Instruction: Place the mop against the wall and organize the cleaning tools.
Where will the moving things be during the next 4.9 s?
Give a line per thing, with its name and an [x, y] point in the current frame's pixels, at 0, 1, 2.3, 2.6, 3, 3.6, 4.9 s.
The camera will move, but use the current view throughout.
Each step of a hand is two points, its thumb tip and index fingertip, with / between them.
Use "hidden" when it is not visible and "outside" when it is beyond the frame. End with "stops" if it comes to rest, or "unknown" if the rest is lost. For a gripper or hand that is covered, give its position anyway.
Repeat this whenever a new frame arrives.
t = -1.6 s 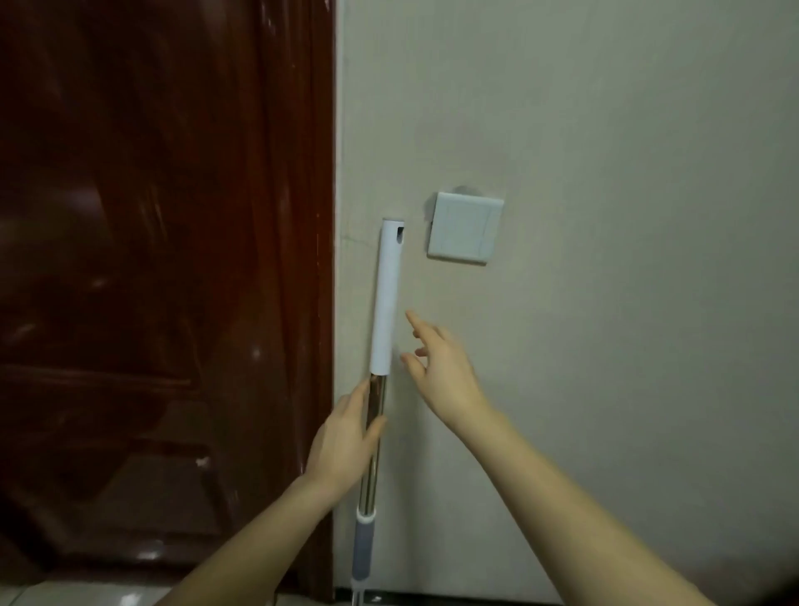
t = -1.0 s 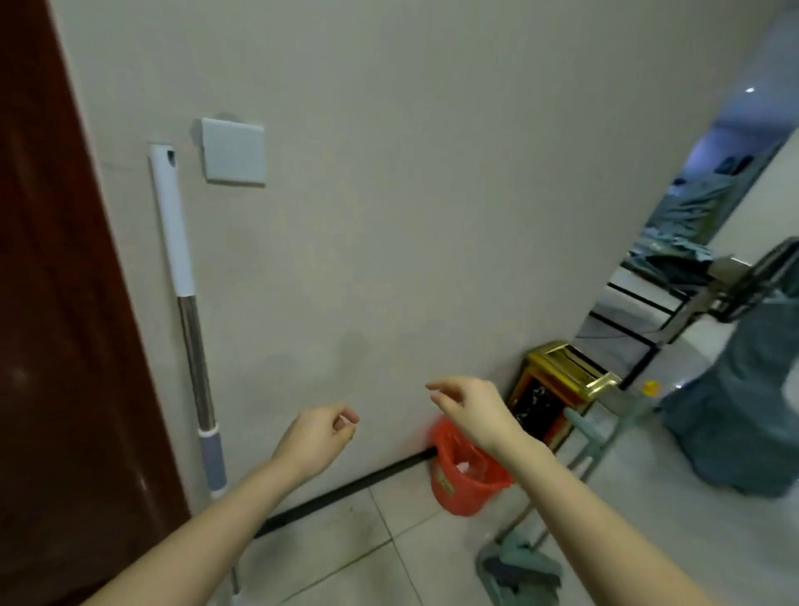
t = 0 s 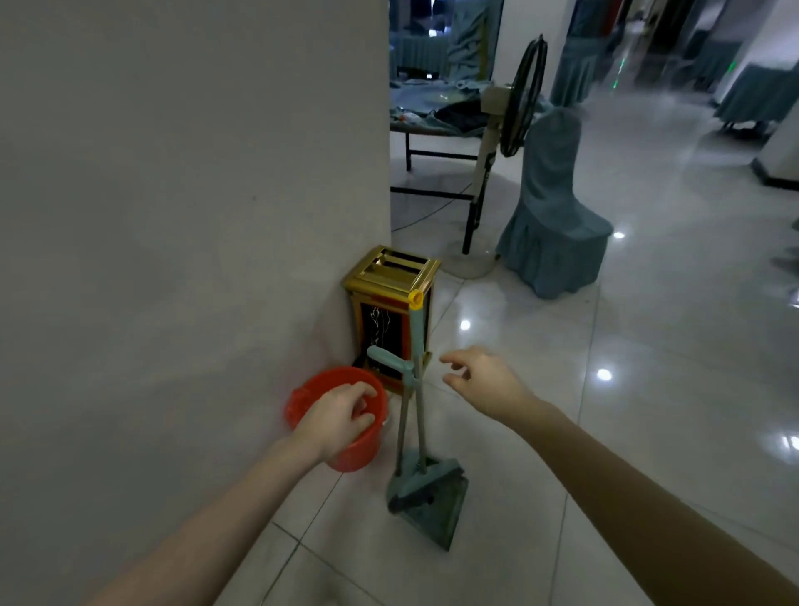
green long-handled dustpan: [431, 506] [430, 496] outside outside outside outside hidden
green broom with yellow tip: [419, 412] [421, 396] outside outside hidden hidden hidden
left hand: [371, 418]/[375, 397] [416, 375]/[425, 369] outside outside unknown
right hand: [444, 373]/[438, 354] [421, 316]/[428, 288] outside unknown

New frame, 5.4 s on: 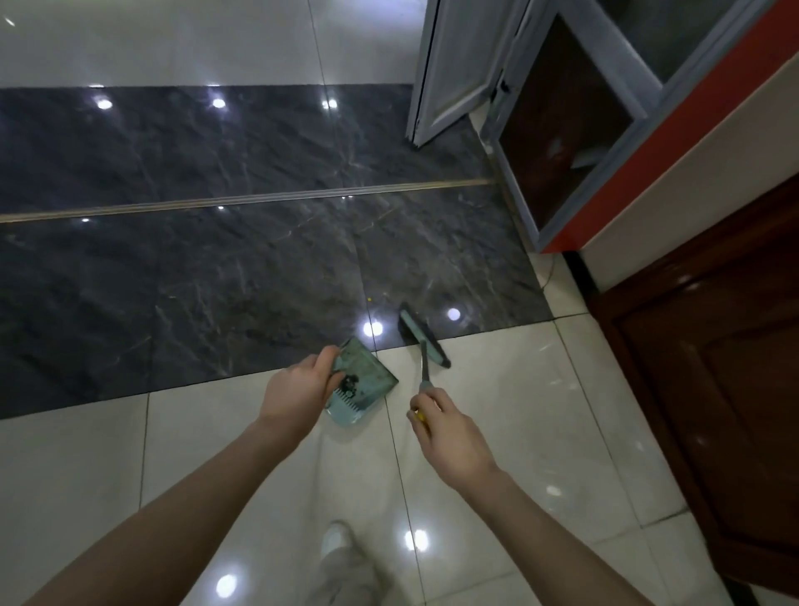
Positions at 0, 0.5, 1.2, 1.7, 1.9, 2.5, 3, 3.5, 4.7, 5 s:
green long-handled dustpan: [357, 382] [346, 377] [373, 303] [378, 296] [359, 309] [351, 375] outside outside hidden hidden
green broom with yellow tip: [424, 370] [429, 385] [450, 291] [453, 327] [450, 347] [477, 414] outside hidden hidden hidden
left hand: [341, 370]/[333, 350] [326, 364]/[318, 347] [354, 288]/[343, 276] [354, 263]/[344, 254] [342, 270]/[331, 260] [355, 328]/[340, 319] outside/[584, 603] outside unknown
right hand: [411, 413]/[414, 408] [438, 443]/[437, 432] [481, 328]/[476, 322] [510, 370]/[485, 361] [515, 398]/[493, 379] [517, 481]/[516, 469] outside unknown

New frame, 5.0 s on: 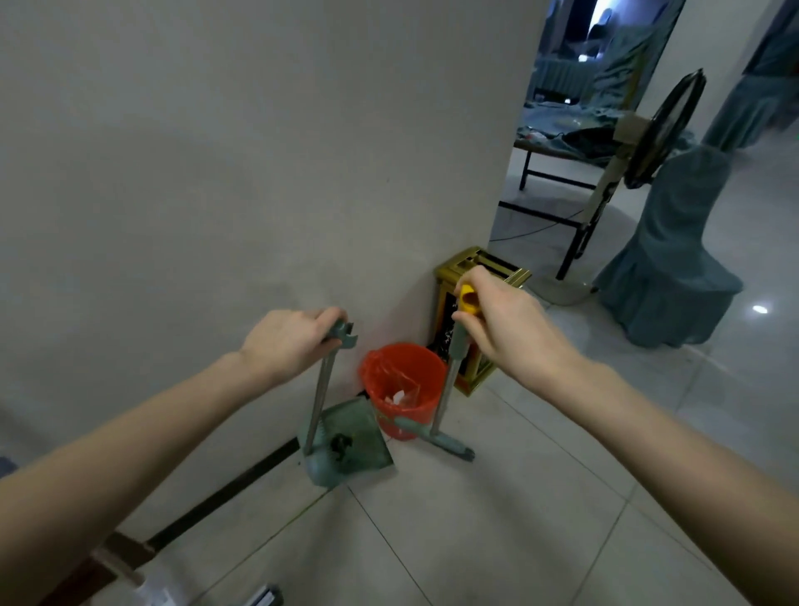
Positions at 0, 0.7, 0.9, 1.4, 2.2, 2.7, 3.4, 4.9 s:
green long-handled dustpan: [341, 445] [381, 338] [386, 338] [363, 366] [302, 439] [288, 410] [291, 386] [290, 384]
green broom with yellow tip: [447, 387] [476, 317] [481, 321] [454, 319] [333, 341] [274, 318] [266, 292] [265, 283]
left hand: [342, 336]/[339, 312] [425, 282]/[430, 269] [431, 283]/[432, 272] [377, 272]/[381, 250] [289, 313]/[295, 306] [276, 350]/[288, 343] [293, 332]/[303, 322] [303, 338]/[292, 320]
right hand: [451, 312]/[462, 291] [497, 289]/[498, 273] [499, 291]/[501, 274] [457, 240]/[470, 218] [317, 234]/[346, 228] [276, 269]/[288, 264] [270, 261]/[282, 255] [263, 249]/[276, 245]

